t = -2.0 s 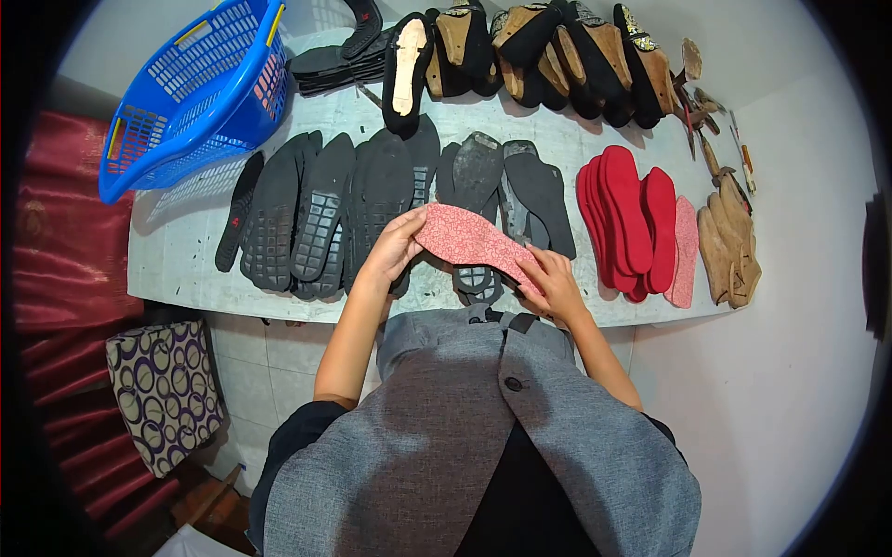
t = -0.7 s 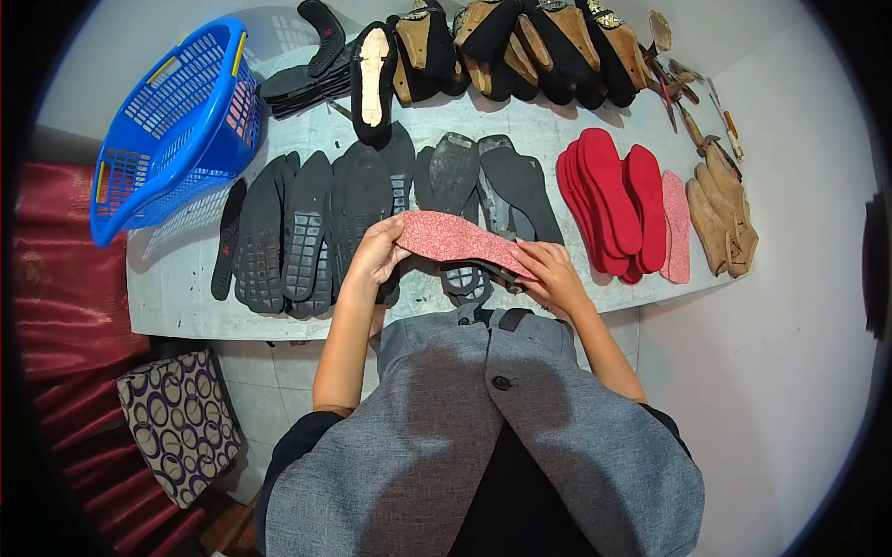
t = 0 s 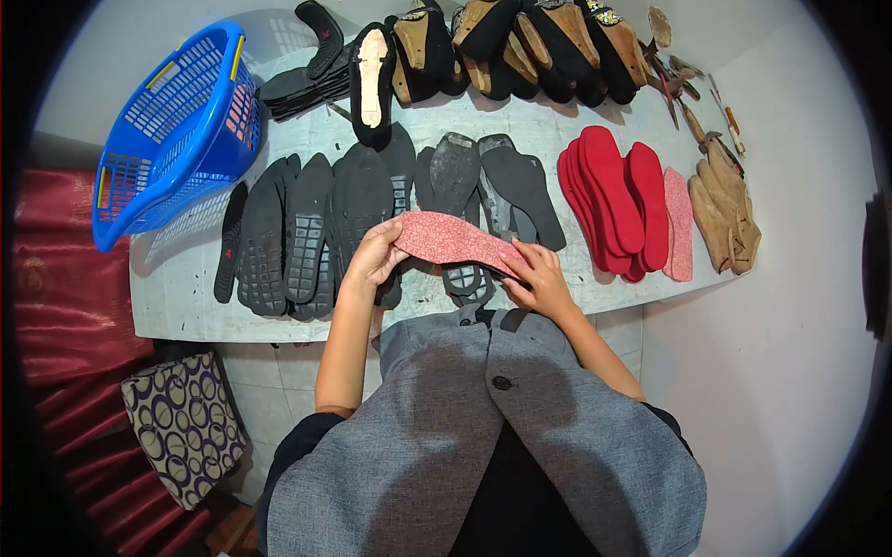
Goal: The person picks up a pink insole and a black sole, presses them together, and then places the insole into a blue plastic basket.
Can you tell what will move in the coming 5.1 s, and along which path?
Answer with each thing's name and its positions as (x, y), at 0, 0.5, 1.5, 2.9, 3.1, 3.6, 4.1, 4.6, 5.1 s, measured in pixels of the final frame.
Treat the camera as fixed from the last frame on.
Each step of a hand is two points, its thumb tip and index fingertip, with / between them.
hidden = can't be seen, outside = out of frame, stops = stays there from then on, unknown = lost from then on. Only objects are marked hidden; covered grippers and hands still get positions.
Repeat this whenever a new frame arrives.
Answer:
pink speckled insole paired with black sole: (460, 242) (463, 235) (475, 244) (470, 244) (469, 244) (487, 244) (488, 245) (479, 245) (475, 245)
left hand: (399, 220)/(416, 216) (403, 219)/(419, 215) (419, 234)/(421, 249) (408, 229)/(409, 251) (409, 230)/(410, 251) (395, 214)/(410, 245) (391, 210)/(409, 244) (411, 229)/(411, 240) (417, 248)/(409, 243)
right hand: (508, 283)/(505, 255) (522, 265)/(516, 243) (539, 233)/(543, 222) (517, 262)/(517, 233) (514, 266)/(516, 235) (415, 264)/(408, 215) (411, 273)/(398, 224) (429, 233)/(429, 179) (467, 214)/(474, 166)

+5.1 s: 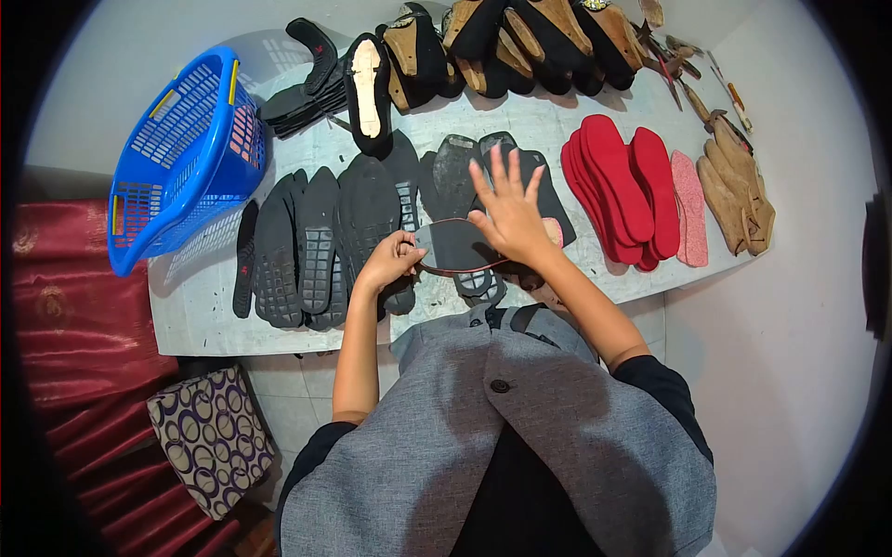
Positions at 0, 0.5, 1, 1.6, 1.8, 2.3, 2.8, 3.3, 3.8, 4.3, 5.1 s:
pink speckled insole paired with black sole: (481, 245) (481, 245) (479, 241) (449, 221) (447, 222) (429, 205) (398, 195) (459, 205) (485, 195) (494, 187) (285, 254)
left hand: (425, 252)/(417, 248) (426, 251)/(418, 247) (426, 241)/(424, 232) (407, 198)/(416, 190) (407, 198)/(414, 189) (392, 185)/(395, 174) (350, 173)/(353, 164) (366, 175)/(391, 136) (437, 237)/(469, 182) (463, 305)/(465, 275) (257, 320)/(247, 309)
right hand: (469, 216)/(472, 167) (504, 220)/(500, 200) (486, 235)/(481, 213) (450, 207)/(454, 209) (456, 184)/(450, 164) (437, 216)/(451, 157) (504, 253)/(488, 227) (465, 192)/(458, 163) (497, 170)/(487, 150) (517, 161)/(511, 140) (351, 196)/(353, 114)

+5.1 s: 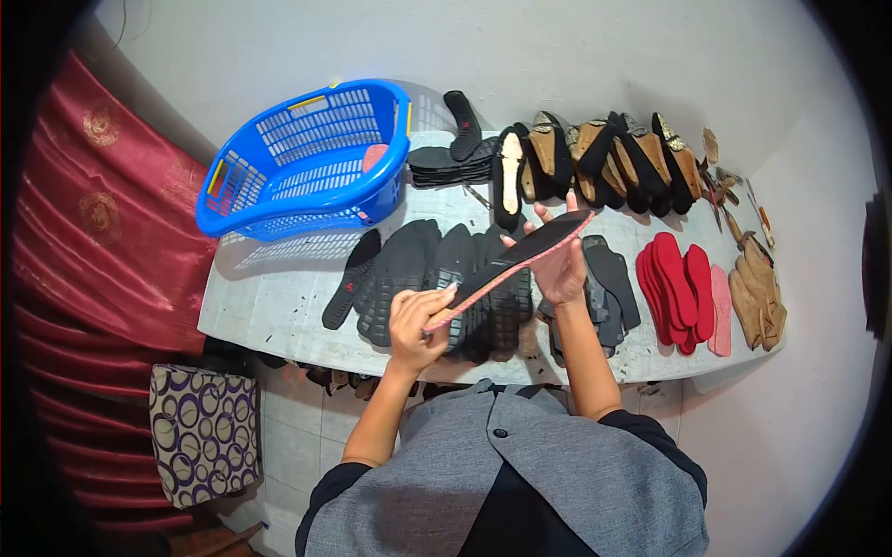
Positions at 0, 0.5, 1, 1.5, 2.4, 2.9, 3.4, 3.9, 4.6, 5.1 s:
pink speckled insole paired with black sole: (510, 265) (395, 252) (341, 260) (334, 241) (341, 107) (372, 160) (371, 170) (372, 171) (374, 177) (367, 171)
left hand: (448, 311)/(449, 298) (370, 306)/(370, 280) (339, 272)/(368, 262) (332, 242)/(355, 230) (357, 135)/(358, 116) (383, 190)/(383, 173) (378, 197)/(376, 183) (377, 200)/(365, 177) (374, 201)/(366, 181) (358, 169)/(355, 152)
right hand: (582, 240)/(573, 193) (443, 209)/(450, 189) (365, 219)/(372, 194) (356, 203)/(366, 177) (354, 74)/(357, 61) (378, 126)/(382, 116) (384, 144)/(381, 131) (378, 151)/(379, 132) (383, 168)/(388, 164) (355, 110)/(352, 98)

